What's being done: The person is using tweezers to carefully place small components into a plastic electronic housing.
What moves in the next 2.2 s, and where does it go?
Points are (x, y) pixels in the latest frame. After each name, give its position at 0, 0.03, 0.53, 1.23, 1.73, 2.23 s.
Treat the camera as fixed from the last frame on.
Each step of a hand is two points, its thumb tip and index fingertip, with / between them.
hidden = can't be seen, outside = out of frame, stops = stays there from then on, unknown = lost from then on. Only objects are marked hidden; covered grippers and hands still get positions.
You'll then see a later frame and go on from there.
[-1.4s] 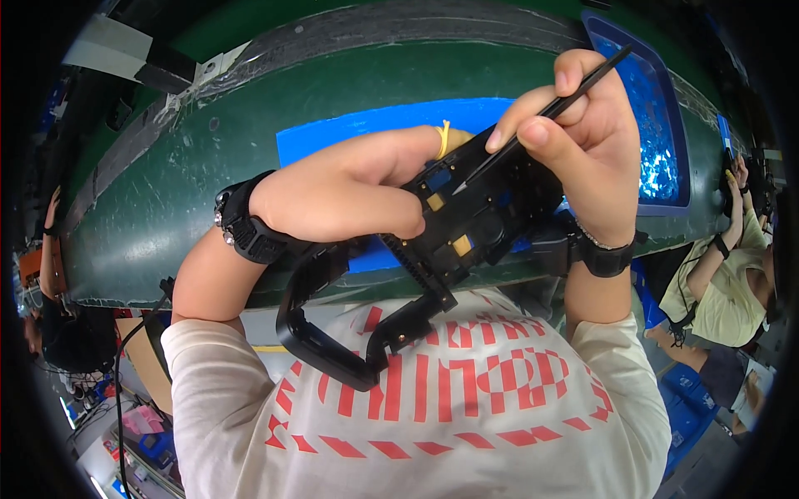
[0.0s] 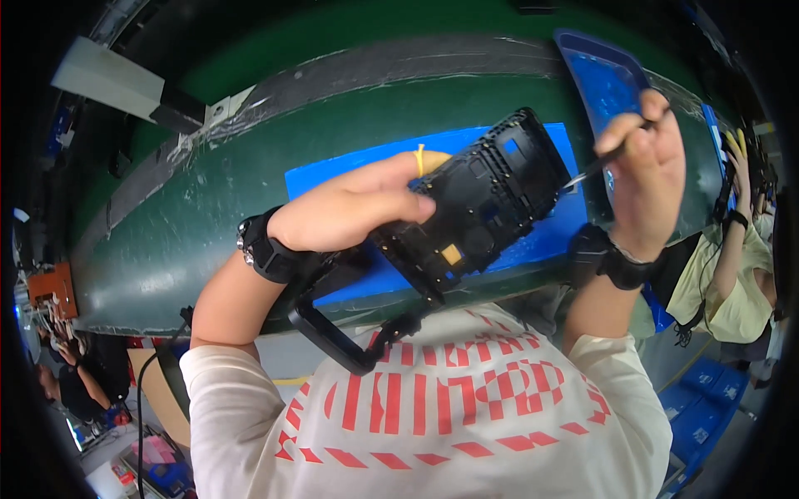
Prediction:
black plastic electronic housing: (464, 210) (464, 205) (451, 185) outside hidden hidden
black tweezers: (614, 152) (634, 153) (677, 210) (691, 234) (689, 226) (687, 221)
left hand: (427, 219)/(463, 172) (430, 205)/(457, 166) (409, 210)/(443, 112) (288, 6)/outside outside outside
right hand: (631, 134)/(640, 113) (655, 135)/(662, 118) (675, 204)/(682, 209) (690, 227)/(695, 232) (684, 220)/(693, 226) (686, 213)/(691, 221)

